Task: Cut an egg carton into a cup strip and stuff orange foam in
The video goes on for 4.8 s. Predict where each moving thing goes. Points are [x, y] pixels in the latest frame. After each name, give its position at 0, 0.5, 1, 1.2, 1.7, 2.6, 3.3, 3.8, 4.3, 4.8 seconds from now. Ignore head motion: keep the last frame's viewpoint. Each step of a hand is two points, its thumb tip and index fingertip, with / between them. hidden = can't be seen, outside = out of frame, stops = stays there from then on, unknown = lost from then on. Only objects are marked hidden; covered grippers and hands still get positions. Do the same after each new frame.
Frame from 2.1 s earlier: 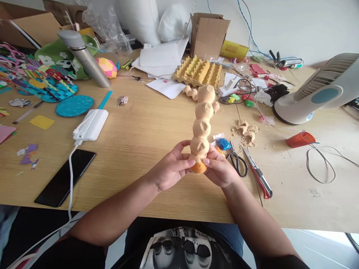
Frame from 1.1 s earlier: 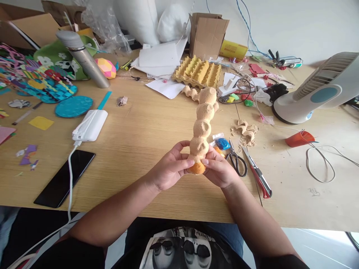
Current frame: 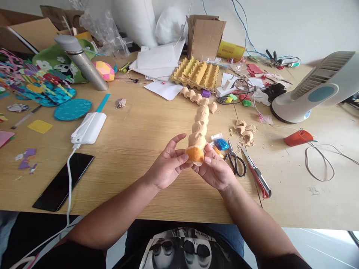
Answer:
left hand: [189, 154]/[186, 136] [185, 154]/[186, 138] [192, 160]/[184, 138] [192, 161]/[185, 139] [192, 163]/[185, 140] [192, 164]/[185, 140] [192, 163]/[186, 140] [194, 166]/[188, 141] stops

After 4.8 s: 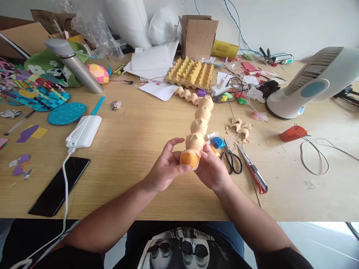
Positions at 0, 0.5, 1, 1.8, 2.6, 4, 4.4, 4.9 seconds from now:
left hand: [190, 166]/[183, 142] [189, 164]/[182, 141] [190, 164]/[177, 136] [188, 163]/[174, 137] [188, 163]/[177, 136] [187, 164]/[177, 136] [187, 165]/[177, 134] [187, 161]/[178, 137]
right hand: [199, 152]/[196, 145] [200, 151]/[195, 145] [192, 157]/[195, 142] [193, 158]/[194, 144] [194, 156]/[194, 143] [194, 159]/[193, 144] [196, 156]/[194, 143] [196, 156]/[195, 144]

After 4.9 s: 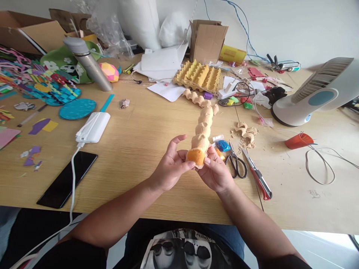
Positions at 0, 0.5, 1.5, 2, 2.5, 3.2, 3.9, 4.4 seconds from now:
left hand: [195, 162]/[186, 138] [192, 161]/[187, 137] [192, 152]/[197, 143] [191, 150]/[197, 144] [190, 150]/[195, 142] [196, 157]/[192, 142] [190, 150]/[196, 143] [188, 148]/[197, 144]
right hand: [204, 158]/[203, 146] [205, 159]/[202, 145] [201, 160]/[199, 147] [200, 161]/[197, 148] [201, 161]/[198, 147] [199, 160]/[195, 147] [202, 159]/[198, 147] [201, 161]/[199, 147]

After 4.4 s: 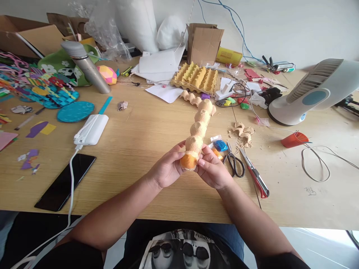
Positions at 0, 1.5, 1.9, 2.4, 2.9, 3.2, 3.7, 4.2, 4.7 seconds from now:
left hand: [186, 148]/[194, 144] [189, 154]/[191, 140] [190, 155]/[187, 139] [193, 162]/[186, 141] [193, 163]/[187, 140] [194, 163]/[187, 141] [192, 157]/[188, 140] [194, 162]/[188, 141] [193, 161]/[189, 139]
right hand: [198, 160]/[196, 147] [206, 150]/[199, 146] [204, 154]/[200, 143] [206, 147]/[199, 147] stops

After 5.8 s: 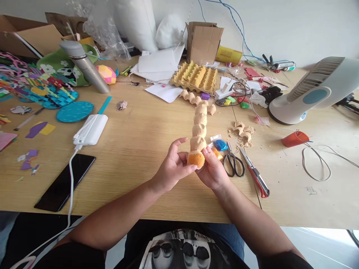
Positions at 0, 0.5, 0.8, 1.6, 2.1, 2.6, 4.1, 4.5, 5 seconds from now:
left hand: [196, 165]/[187, 141] [192, 158]/[189, 142] [191, 154]/[188, 143] [192, 158]/[194, 158] [191, 157]/[189, 153] [188, 155]/[194, 152] [192, 155]/[191, 154] [189, 151]/[191, 154] [191, 152]/[192, 153]
right hand: [203, 147]/[200, 146] [201, 149]/[199, 148] [201, 147]/[201, 147] [198, 150]/[197, 151] [195, 153]/[193, 153] [203, 148]/[200, 146] [199, 149]/[197, 148] stops

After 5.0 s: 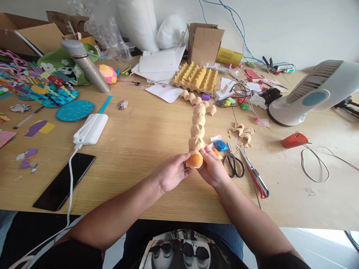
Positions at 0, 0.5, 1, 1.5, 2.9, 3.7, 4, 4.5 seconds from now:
egg carton strip with orange foam tip: [197, 133] [199, 132] [198, 132] [198, 131] [202, 129] [202, 129] [202, 129] [203, 126]

